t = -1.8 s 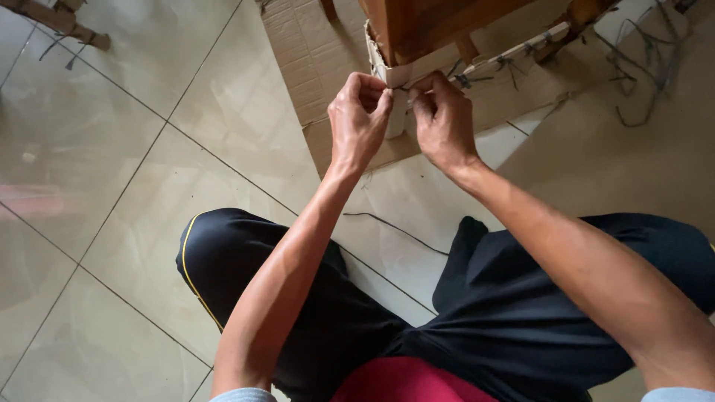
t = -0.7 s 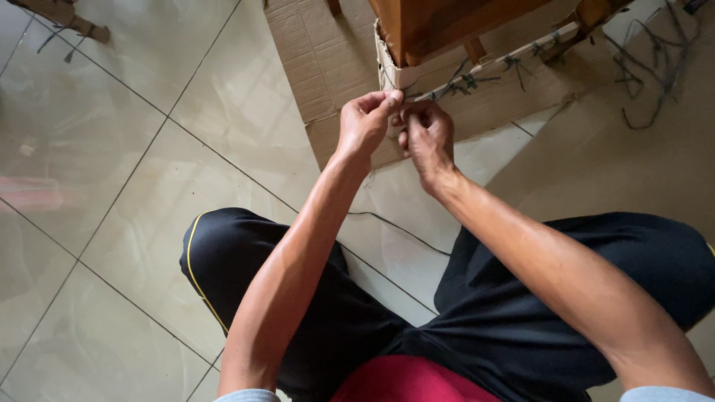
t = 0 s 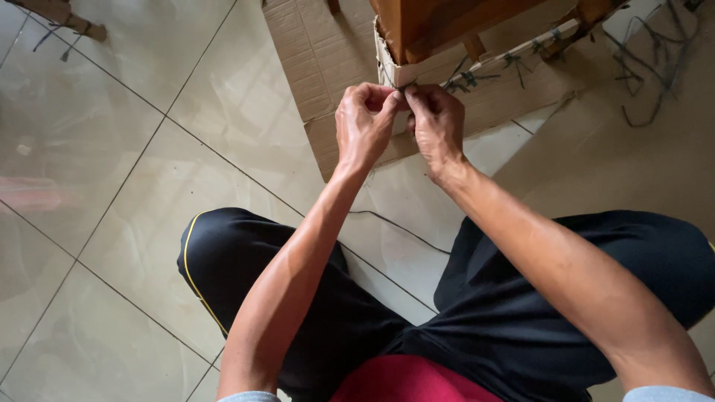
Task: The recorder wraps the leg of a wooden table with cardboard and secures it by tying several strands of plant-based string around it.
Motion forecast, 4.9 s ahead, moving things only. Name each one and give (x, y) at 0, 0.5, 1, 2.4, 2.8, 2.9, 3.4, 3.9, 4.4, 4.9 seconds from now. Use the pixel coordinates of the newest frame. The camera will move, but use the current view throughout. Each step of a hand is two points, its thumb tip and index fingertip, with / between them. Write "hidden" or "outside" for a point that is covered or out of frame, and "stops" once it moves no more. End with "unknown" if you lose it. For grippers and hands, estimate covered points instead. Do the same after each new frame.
short dark fiber string: (402, 89) (403, 89) (395, 92) (384, 129) stops
dark fiber string: (399, 227) (399, 227) (399, 227) (416, 199) (432, 176) (427, 176) (426, 176) (425, 110) (375, 117) (369, 111)
right hand: (413, 88)/(407, 96) (408, 89)/(407, 99) (406, 87)/(407, 96) (415, 208)/(416, 206) (430, 175)/(432, 175) (429, 171)/(431, 172) (437, 142)/(438, 143) (429, 108)/(428, 106) (411, 125)/(411, 122) (412, 109)/(421, 113)

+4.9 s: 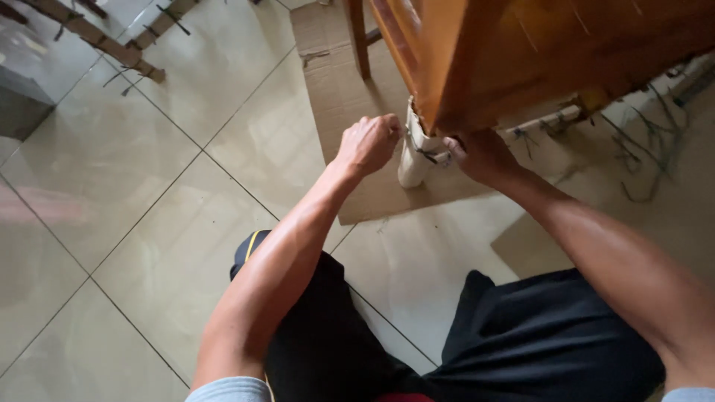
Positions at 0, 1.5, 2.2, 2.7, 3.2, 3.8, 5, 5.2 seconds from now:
dark fiber string: (407, 136) (420, 155) (415, 157) (416, 154) (422, 153) (421, 150) (427, 133) (428, 132)
left hand: (396, 134)/(395, 135) (403, 165)/(406, 169) (408, 173)/(406, 178) (406, 153)/(409, 148) (421, 149)/(419, 153) (412, 154)/(414, 150) (403, 121)/(404, 126) (393, 114)/(396, 119)
right hand: (445, 139)/(453, 144) (431, 165)/(427, 160) (418, 164)/(412, 154) (420, 161)/(418, 161) (424, 156)/(425, 156) (426, 156)/(424, 154) (446, 140)/(448, 144) (454, 142)/(454, 141)

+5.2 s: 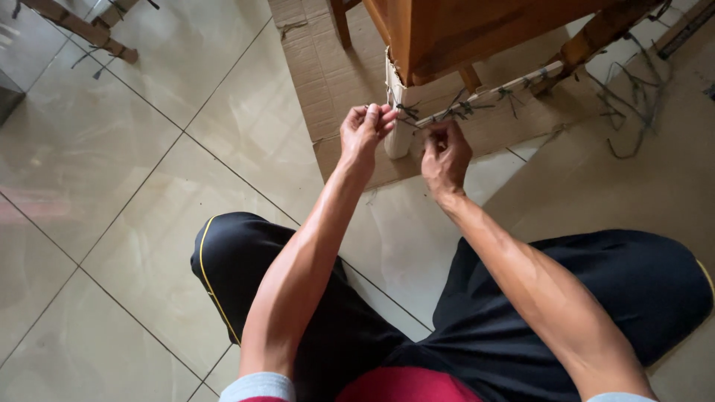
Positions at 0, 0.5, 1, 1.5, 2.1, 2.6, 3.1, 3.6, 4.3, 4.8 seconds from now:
dark fiber string: (404, 121) (406, 122) (408, 121) (416, 125) (411, 131) (417, 132) (416, 130) (412, 134) (407, 138) (411, 151)
left hand: (371, 105)/(374, 109) (378, 108)/(382, 112) (382, 106)/(384, 112) (411, 124)/(407, 123) (411, 125)/(412, 128) (413, 133)/(411, 133) (412, 134)/(409, 135) (407, 146)/(408, 143) (398, 143)/(395, 140) (388, 155)/(371, 135)
right hand: (431, 131)/(430, 129) (412, 127)/(421, 130) (424, 125)/(422, 136) (425, 130)/(419, 133) (408, 138)/(406, 147) (424, 133)/(420, 137) (425, 129)/(419, 134) (415, 133)/(412, 139) (422, 147)/(417, 152) (381, 159)/(387, 156)

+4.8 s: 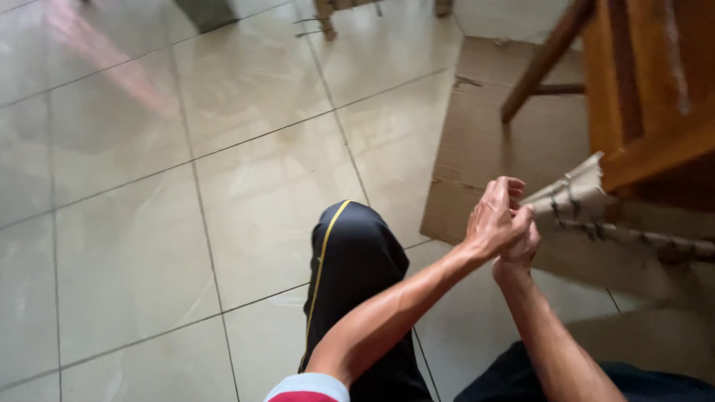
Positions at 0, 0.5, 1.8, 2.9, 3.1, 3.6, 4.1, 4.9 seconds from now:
left hand: (526, 211)/(519, 188) (365, 211)/(357, 192) (322, 238)/(317, 240) (322, 234)/(320, 235) stops
right hand: (502, 213)/(507, 215) (384, 203)/(377, 210) (302, 220)/(310, 223) (308, 218)/(315, 220) stops

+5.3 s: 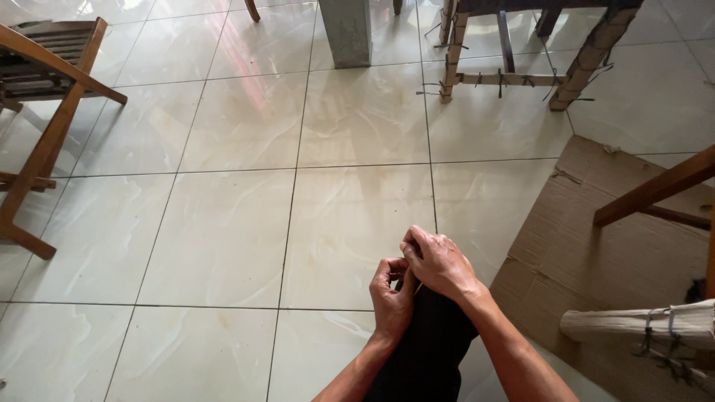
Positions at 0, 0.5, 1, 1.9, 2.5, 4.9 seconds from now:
left hand: (416, 267)/(414, 270) (415, 268)/(413, 269) (419, 269)/(417, 271) (463, 291)/(458, 287) (515, 327)/(511, 323) (521, 390)/(521, 377)
right hand: (406, 247)/(411, 251) (406, 248)/(411, 252) (411, 248)/(415, 250) (469, 264)/(469, 263) (519, 302)/(521, 304) outside

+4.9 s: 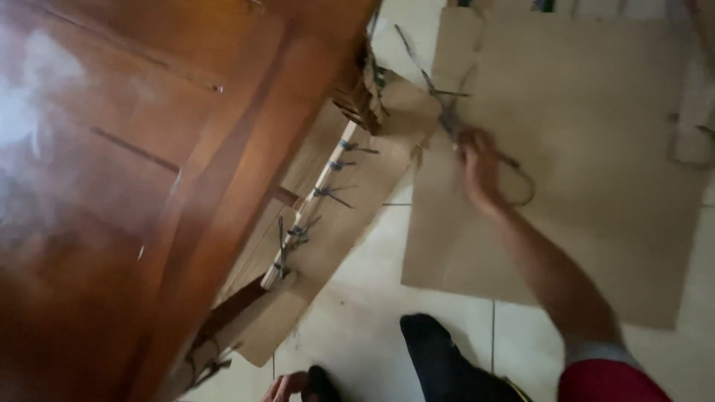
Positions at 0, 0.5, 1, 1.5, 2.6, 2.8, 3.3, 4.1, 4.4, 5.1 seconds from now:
bunch of dark fiber strings: (464, 134) (388, 214) (365, 258) (353, 251) stops
thin dark fiber string: hidden hidden (312, 276) outside (255, 236) (236, 264) (247, 289) (242, 284) (235, 286) (241, 275)
left hand: (317, 389)/(309, 379) (317, 382)/(316, 362) outside outside (231, 250)/(236, 244) (216, 274)/(227, 280) (230, 292)/(236, 299) (257, 292)/(257, 300) (229, 290)/(233, 293) (240, 276)/(251, 276)
right hand: (458, 148)/(455, 136) (389, 253)/(385, 245) (317, 274)/(340, 290) outside (269, 201)/(276, 193) (269, 242)/(270, 240) (252, 279)/(254, 277) (235, 283)/(233, 279) (232, 284)/(227, 282) (241, 282)/(238, 283)

